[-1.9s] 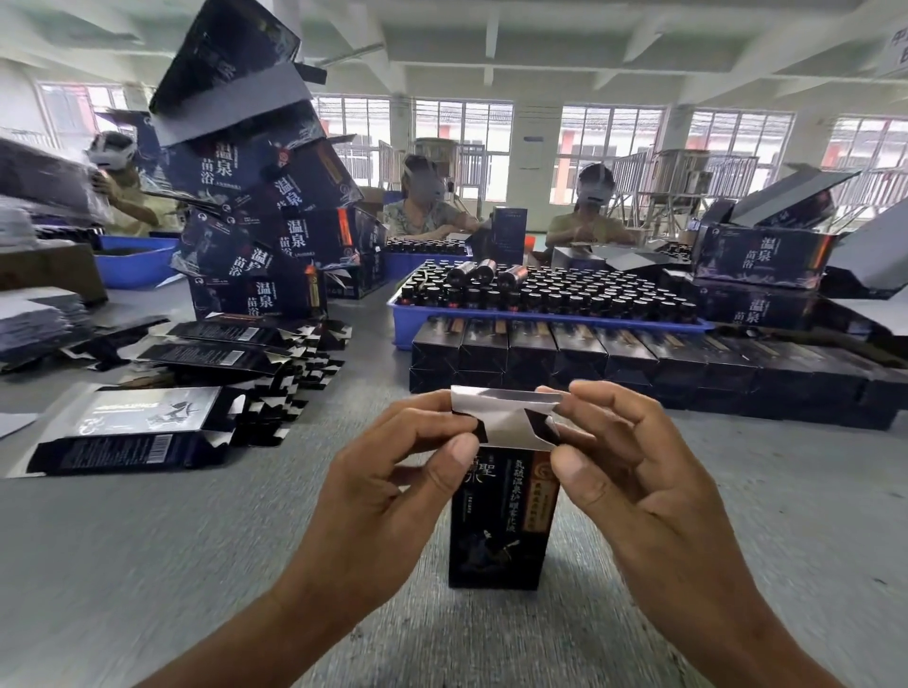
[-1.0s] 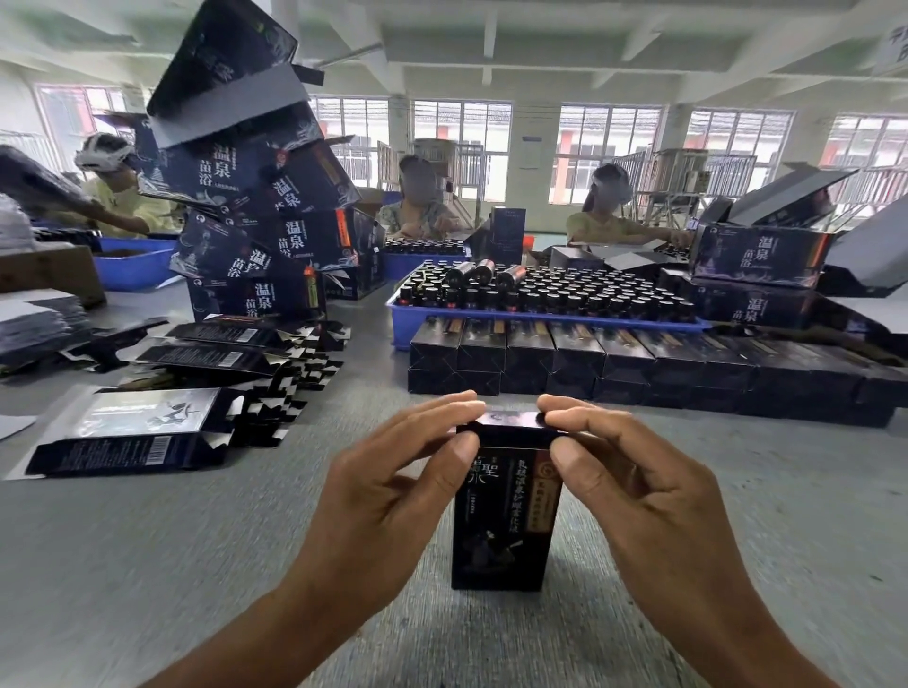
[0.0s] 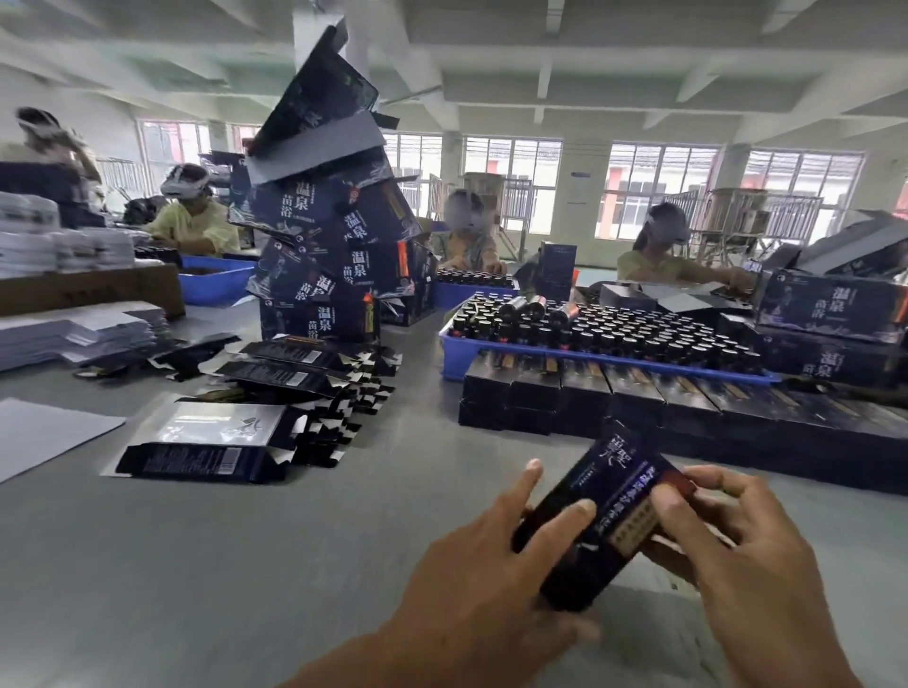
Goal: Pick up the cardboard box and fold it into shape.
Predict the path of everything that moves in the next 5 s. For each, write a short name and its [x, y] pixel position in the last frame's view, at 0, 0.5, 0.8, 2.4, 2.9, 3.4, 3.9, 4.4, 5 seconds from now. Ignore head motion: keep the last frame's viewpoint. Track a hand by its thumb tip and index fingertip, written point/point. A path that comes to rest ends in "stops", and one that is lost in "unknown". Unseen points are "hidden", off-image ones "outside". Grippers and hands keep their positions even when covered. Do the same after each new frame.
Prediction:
dark navy cardboard box: [603, 514] [600, 512] [564, 513] [428, 398] [438, 398] stops
dark navy cardboard box: [210, 441] [210, 441] [210, 441] [210, 441] [200, 441] [387, 541] [402, 527] [442, 489] [505, 517]
left hand: [606, 638]/[595, 496] [586, 620]/[569, 495] [539, 552]/[517, 458] [390, 424]/[399, 444] [311, 437]/[279, 401] [479, 542]/[466, 505] [475, 558]/[421, 474] [492, 524]/[471, 424] [544, 573]/[528, 462]
right hand: [656, 491]/[676, 480] [646, 499]/[669, 487] [574, 534]/[621, 457] [432, 416]/[422, 369] unknown

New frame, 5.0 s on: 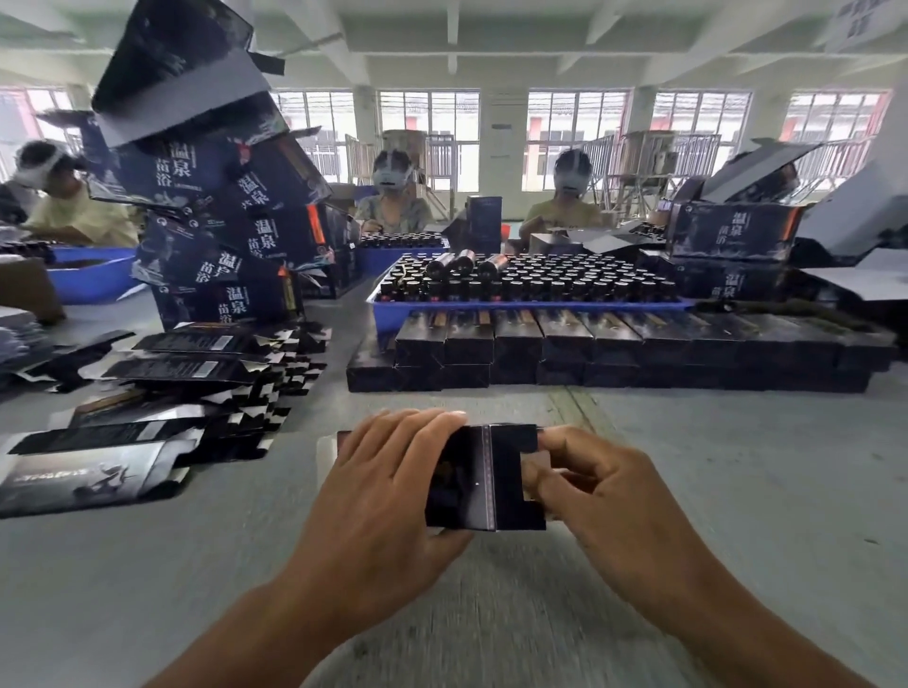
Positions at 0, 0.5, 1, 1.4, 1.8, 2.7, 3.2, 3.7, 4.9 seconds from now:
dark navy cardboard box: [443, 477] [465, 467] [467, 457] [469, 457] [465, 456] [449, 450] [453, 453] [466, 462] [464, 430]
left hand: [487, 524]/[460, 417] [485, 521]/[506, 426] [490, 523]/[510, 433] [482, 523]/[505, 444] [474, 515]/[497, 448] [451, 504]/[486, 436] [460, 514]/[496, 451] [481, 523]/[491, 400] [455, 495]/[508, 407]
right hand: [519, 461]/[499, 450] [532, 462]/[516, 415] [533, 461]/[522, 417] [535, 460]/[524, 411] [530, 462]/[545, 384] [484, 532]/[488, 411] [513, 489]/[507, 423] [531, 477]/[517, 433] [518, 468]/[542, 397]

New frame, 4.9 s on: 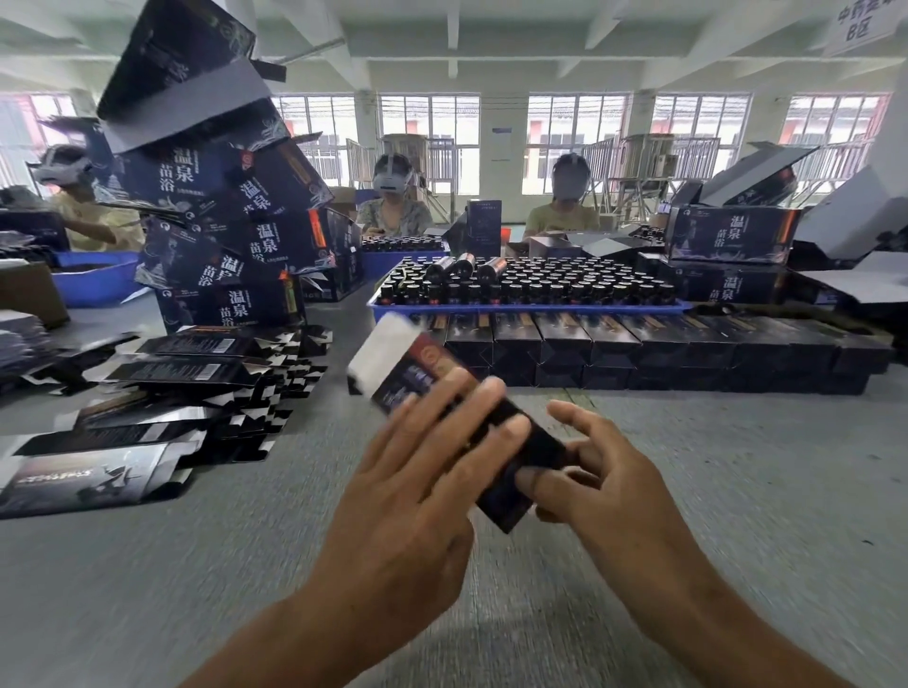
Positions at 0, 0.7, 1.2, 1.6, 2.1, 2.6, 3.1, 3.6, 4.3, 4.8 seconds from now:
dark navy cardboard box: [461, 430] [510, 488] [495, 494] [497, 497] [500, 494] [500, 496] [498, 492] [434, 474] [370, 342] [369, 347]
left hand: [453, 494]/[505, 408] [487, 484]/[461, 386] [464, 453]/[471, 411] [458, 448]/[473, 414] [467, 439]/[477, 412] [461, 439]/[470, 395] [473, 471]/[478, 407] [376, 414]/[378, 405] [387, 464]/[380, 464] [384, 461]/[381, 462]
right hand: [514, 468]/[538, 398] [543, 442]/[552, 382] [540, 455]/[524, 389] [539, 446]/[535, 422] [556, 430]/[539, 408] [558, 440]/[535, 421] [540, 454]/[525, 404] [472, 549]/[442, 484] [360, 363]/[362, 324] [367, 383]/[367, 324]

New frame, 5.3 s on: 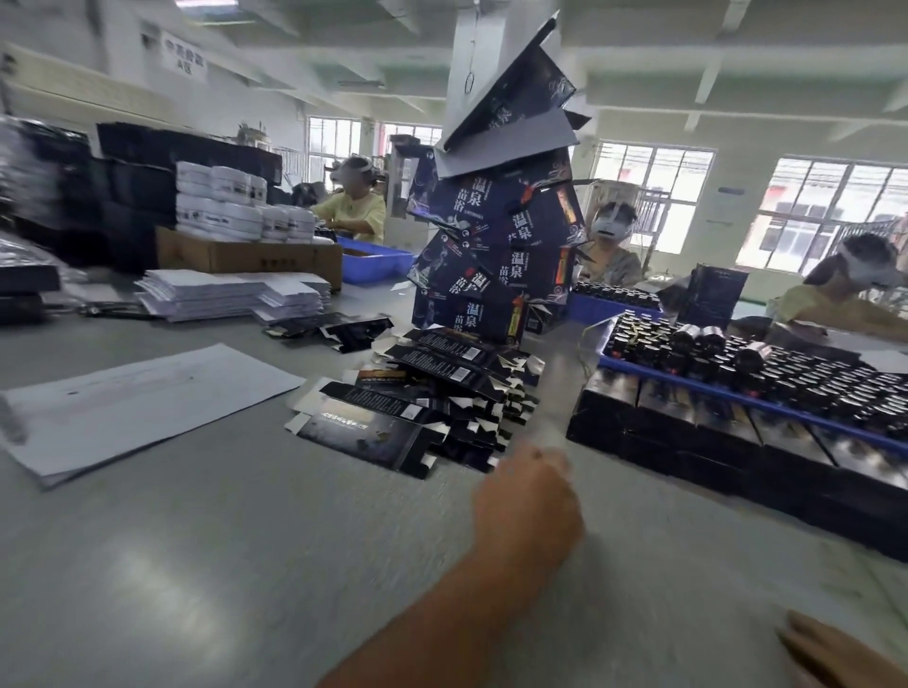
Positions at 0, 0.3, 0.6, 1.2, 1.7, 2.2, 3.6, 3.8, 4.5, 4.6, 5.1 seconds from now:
dark navy cardboard box: [443, 369] [443, 369] [443, 369] hidden hidden [842, 684] [884, 650] [882, 645] [844, 633] [831, 630] [848, 622]

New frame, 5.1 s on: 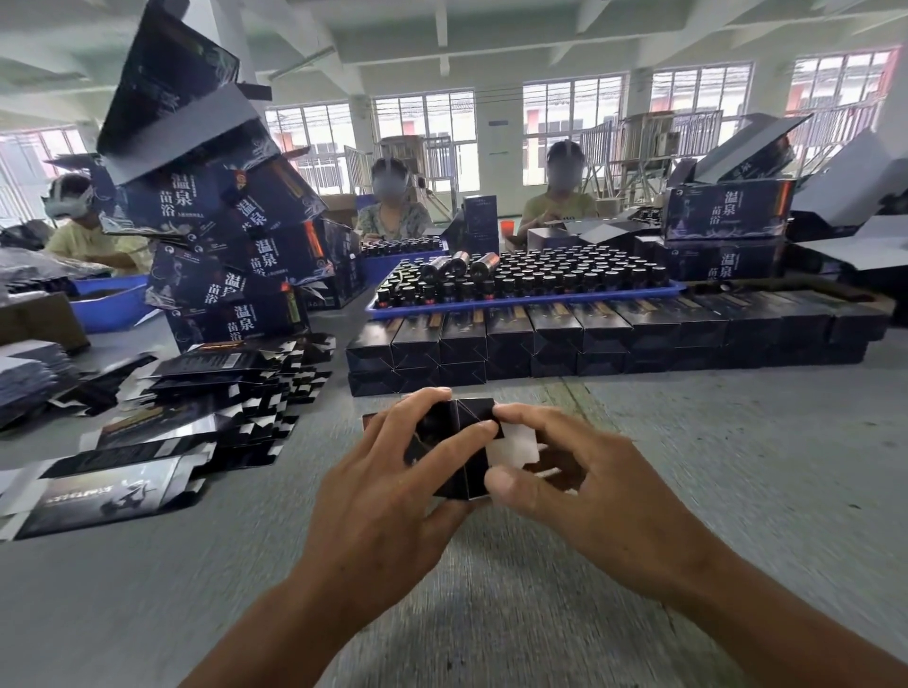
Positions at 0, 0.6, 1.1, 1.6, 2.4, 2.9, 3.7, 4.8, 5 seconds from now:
dark navy cardboard box: [445, 448] [445, 453] [449, 453] [462, 460] [469, 463] [453, 444] [497, 473] [487, 486] [488, 488]
left hand: [476, 500]/[483, 420] [469, 514]/[481, 431] [481, 509]/[488, 434] [501, 511]/[463, 390] [507, 519]/[470, 399] [477, 515]/[525, 429] [489, 476]/[453, 409] [443, 435]/[463, 403] [445, 435]/[465, 409]
right hand: [497, 482]/[489, 404] [503, 491]/[493, 413] [499, 476]/[520, 417] [504, 460]/[497, 434] [512, 453]/[501, 432] [491, 477]/[505, 400] [518, 451]/[528, 403] [533, 425]/[504, 396] [529, 429]/[512, 410]

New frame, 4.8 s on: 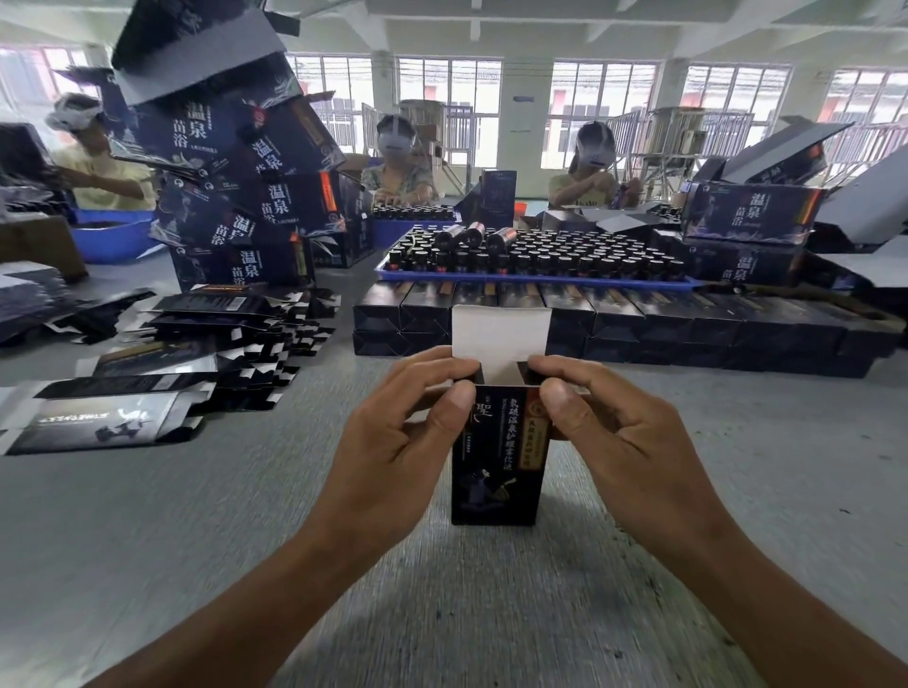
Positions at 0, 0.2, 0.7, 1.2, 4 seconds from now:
left hand: [460, 392]/[482, 364] [463, 392]/[483, 370] [460, 376]/[485, 367] [459, 385]/[472, 343] unknown
right hand: [555, 391]/[527, 360] [547, 396]/[534, 375] [559, 381]/[546, 352] [553, 393]/[543, 372] unknown

